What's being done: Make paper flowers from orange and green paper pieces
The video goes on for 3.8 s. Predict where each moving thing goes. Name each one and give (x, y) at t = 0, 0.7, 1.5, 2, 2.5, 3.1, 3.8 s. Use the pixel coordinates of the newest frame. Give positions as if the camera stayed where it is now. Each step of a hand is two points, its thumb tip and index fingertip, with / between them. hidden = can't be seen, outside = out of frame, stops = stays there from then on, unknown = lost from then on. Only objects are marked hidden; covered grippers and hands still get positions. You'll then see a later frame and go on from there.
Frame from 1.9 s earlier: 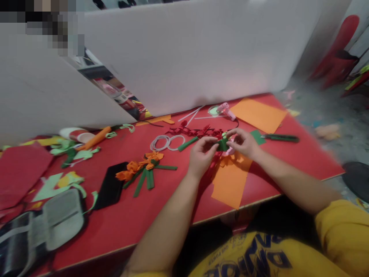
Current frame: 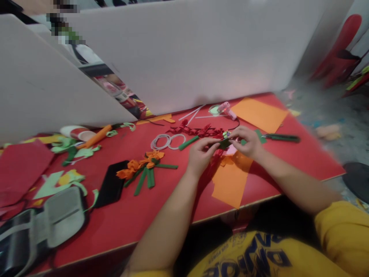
right hand: (229, 140)/(228, 140) (228, 142)/(226, 141) (225, 142)/(228, 143) (225, 145)/(224, 140) (227, 144)/(227, 129) (226, 144)/(228, 133) (224, 147)/(229, 139)

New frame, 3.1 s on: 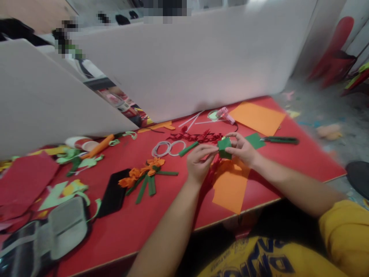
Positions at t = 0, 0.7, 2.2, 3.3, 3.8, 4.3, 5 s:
folded green paper piece: (224, 148) (222, 145) (219, 152) (221, 152) (221, 151) (220, 148) (216, 144)
left hand: (216, 151)/(219, 149) (220, 154)/(221, 153) (215, 148)/(214, 147) (219, 152)/(218, 151) (218, 149)/(216, 143) (222, 154)/(218, 143) (218, 151)/(211, 136)
right hand: (224, 149)/(227, 137) (222, 152)/(228, 144) (222, 157)/(221, 156) (223, 156)/(225, 155) (223, 151)/(224, 150) (225, 149)/(225, 150) (226, 152)/(226, 151)

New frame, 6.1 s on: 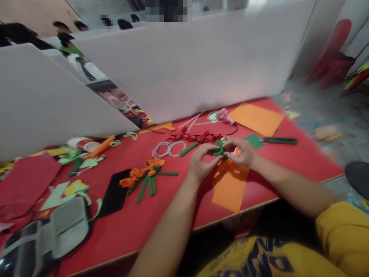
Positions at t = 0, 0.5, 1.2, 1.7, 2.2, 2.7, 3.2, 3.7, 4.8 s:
folded green paper piece: (219, 148) (220, 148) (220, 148) (222, 153) (224, 150) (222, 151) (231, 143) hidden hidden
small folded orange paper piece: (228, 166) (228, 166) (228, 166) (228, 166) (228, 166) (228, 166) (228, 163) (224, 156) (221, 149)
left hand: (222, 155)/(219, 149) (224, 156)/(219, 153) (221, 156)/(218, 156) (217, 149)/(217, 149) (224, 157)/(221, 151) (219, 152)/(217, 151) (228, 166)/(230, 160) (223, 154)/(223, 151) (221, 154)/(219, 152)
right hand: (224, 153)/(222, 149) (224, 152)/(222, 150) (223, 156)/(222, 150) (223, 158)/(220, 151) (224, 155)/(222, 152) (224, 152)/(222, 151) (234, 145)/(231, 146) (224, 158)/(225, 154) (223, 151)/(227, 147)

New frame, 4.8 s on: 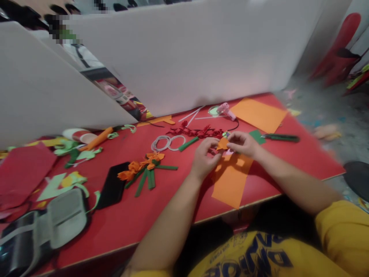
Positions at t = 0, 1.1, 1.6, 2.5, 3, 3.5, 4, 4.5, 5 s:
folded green paper piece: hidden (239, 149) (239, 149) (239, 149) (239, 147) (240, 146) (240, 144) (240, 143) (231, 146)
small folded orange paper piece: (223, 144) (223, 148) (223, 145) (222, 144) (225, 142) (224, 144) (227, 150) (228, 158) (228, 162)
left hand: (222, 150)/(220, 148) (215, 148)/(218, 148) (214, 147)/(216, 148) (209, 147)/(213, 147) (211, 150)/(220, 146) (221, 150)/(218, 151) (220, 152)/(223, 149) (225, 153)/(226, 153) (224, 149)/(223, 141)
right hand: (224, 147)/(228, 142) (230, 152)/(227, 137) (229, 143)/(223, 136) (228, 142)/(228, 132) (225, 145)/(226, 134) (224, 148)/(223, 137) (234, 139)/(233, 132) (245, 146)/(235, 132) (235, 144)/(228, 130)

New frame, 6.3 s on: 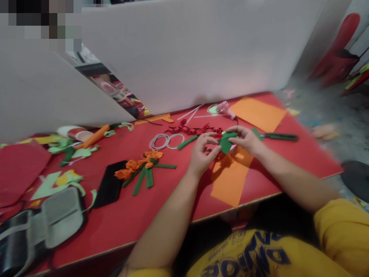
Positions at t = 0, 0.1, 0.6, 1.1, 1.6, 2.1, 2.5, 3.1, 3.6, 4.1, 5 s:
folded green paper piece: (226, 142) (226, 143) (224, 146) (222, 146) (219, 149) (220, 148) (221, 147) (221, 145) (221, 146) (222, 148) (221, 151)
left hand: (219, 146)/(217, 145) (219, 146)/(217, 143) (220, 144)/(217, 138) (217, 143)/(216, 141) (217, 143)/(217, 142) (217, 143)/(217, 144) (219, 144)/(215, 141) (219, 143)/(218, 142) (220, 145)/(219, 138) (218, 147)/(217, 140) (222, 148)/(218, 142)
right hand: (228, 141)/(227, 131) (227, 142)/(226, 133) (227, 143)/(225, 135) (227, 139)/(222, 136) (224, 144)/(228, 141) (224, 145)/(230, 142) (224, 145)/(229, 143) (225, 145)/(229, 141) (225, 144)/(228, 140) (225, 144)/(226, 140) (224, 148)/(227, 145)

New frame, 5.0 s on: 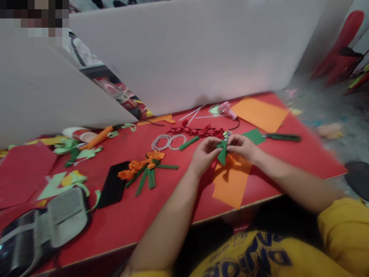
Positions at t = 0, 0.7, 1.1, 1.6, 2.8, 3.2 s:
folded green paper piece: (223, 152) (224, 153) (224, 147) (225, 149) (223, 146) (223, 144)
right hand: (225, 149)/(228, 145) (225, 150)/(228, 145) (227, 145)/(230, 141) (227, 146)/(226, 140) stops

